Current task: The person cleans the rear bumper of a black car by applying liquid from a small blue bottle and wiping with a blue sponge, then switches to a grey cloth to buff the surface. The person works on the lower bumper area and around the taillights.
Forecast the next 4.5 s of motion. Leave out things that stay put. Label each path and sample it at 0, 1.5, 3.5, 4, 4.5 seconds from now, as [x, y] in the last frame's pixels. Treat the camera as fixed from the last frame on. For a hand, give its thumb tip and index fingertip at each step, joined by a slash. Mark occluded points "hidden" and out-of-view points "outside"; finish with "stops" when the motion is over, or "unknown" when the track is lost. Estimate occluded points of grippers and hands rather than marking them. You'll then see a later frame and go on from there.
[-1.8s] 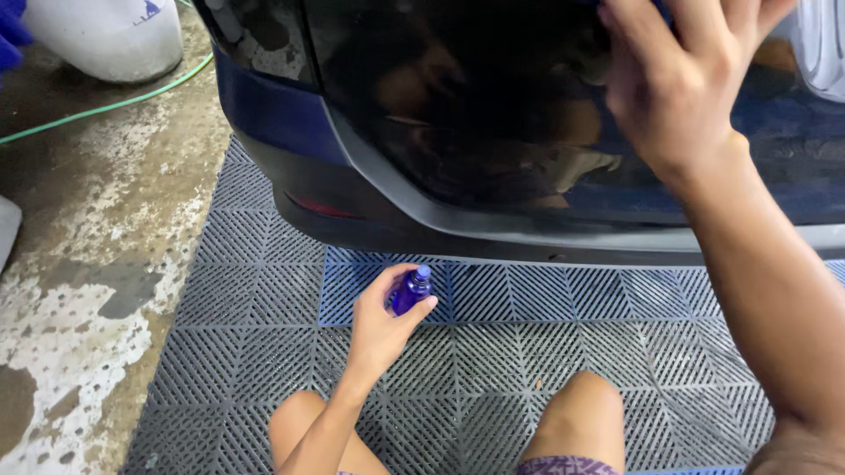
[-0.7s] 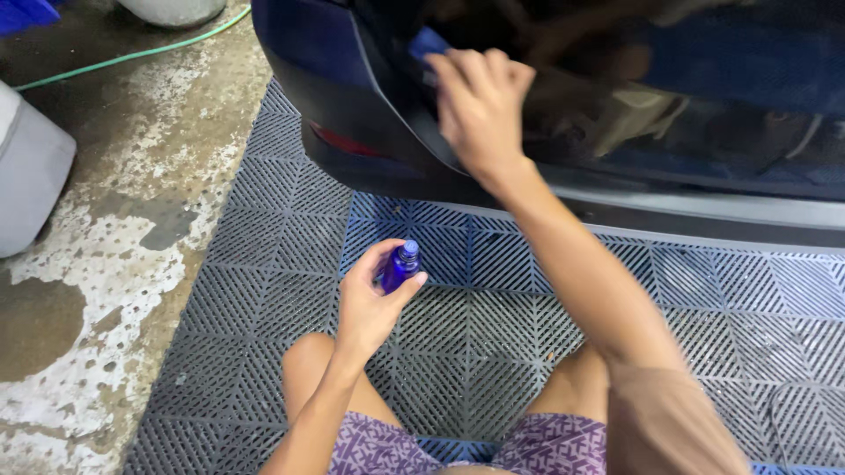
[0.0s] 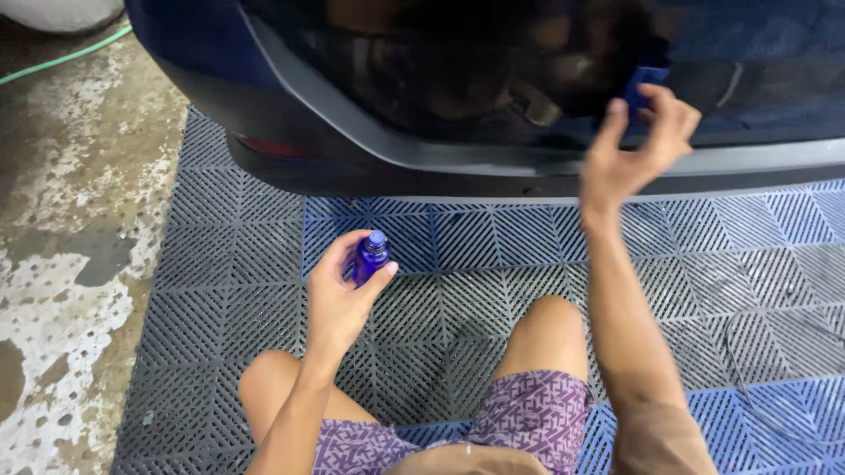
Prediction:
small blue glass bottle: [370, 259] [371, 260] [352, 256] [361, 253] [343, 253]
blue applicator sponge: [643, 95] [410, 93] hidden hidden hidden
left hand: [393, 267]/[375, 236] [395, 268]/[375, 237] [376, 260]/[356, 233] [383, 259]/[366, 231] [364, 258]/[343, 229]
right hand: [613, 102]/[639, 89] [421, 117]/[419, 101] unknown

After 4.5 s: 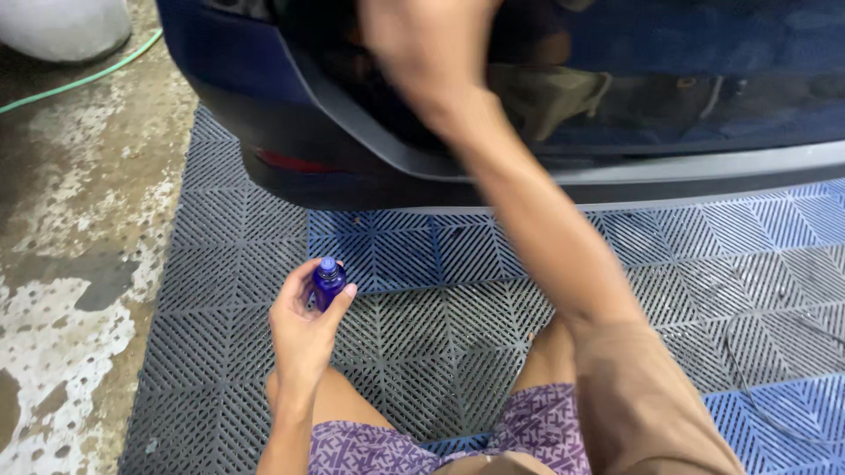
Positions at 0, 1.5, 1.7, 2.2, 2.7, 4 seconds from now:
small blue glass bottle: [329, 284] [340, 289] [314, 295] [336, 287] [345, 295] [411, 272]
blue applicator sponge: hidden [436, 59] [312, 51] [673, 97] [340, 96] [590, 159]
left hand: [350, 288]/[327, 260] [363, 294]/[342, 267] [337, 301]/[313, 274] [360, 293]/[339, 265] [370, 298]/[349, 272] [433, 282]/[413, 253]
right hand: outside/[398, 17] [432, 90]/[435, 69] [324, 65]/[304, 42] [643, 97]/[676, 85] [345, 114]/[341, 94] [591, 174]/[597, 160]

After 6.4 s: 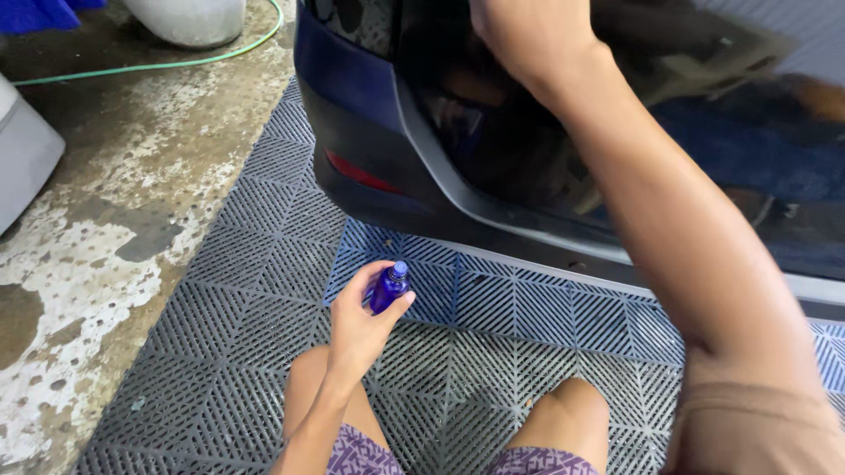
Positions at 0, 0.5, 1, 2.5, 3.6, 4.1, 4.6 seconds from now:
small blue glass bottle: [389, 288] [405, 280] [423, 288] [552, 316] [583, 315] [578, 306] [594, 312]
blue applicator sponge: hidden hidden hidden [544, 347] hidden hidden outside
left hand: [412, 295]/[394, 265] [424, 291]/[412, 261] [443, 301]/[432, 271] [534, 320]/[560, 293] [602, 334]/[600, 297] [597, 326]/[594, 292] [613, 331]/[611, 296]

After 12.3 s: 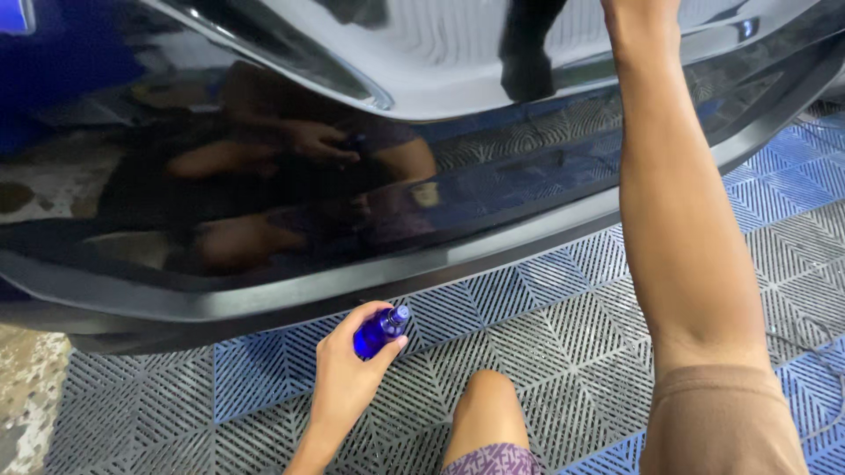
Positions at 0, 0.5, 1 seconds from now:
small blue glass bottle: [379, 331] [386, 327] [408, 328]
left hand: [404, 339]/[386, 305] [408, 335]/[391, 304] [431, 337]/[416, 305]

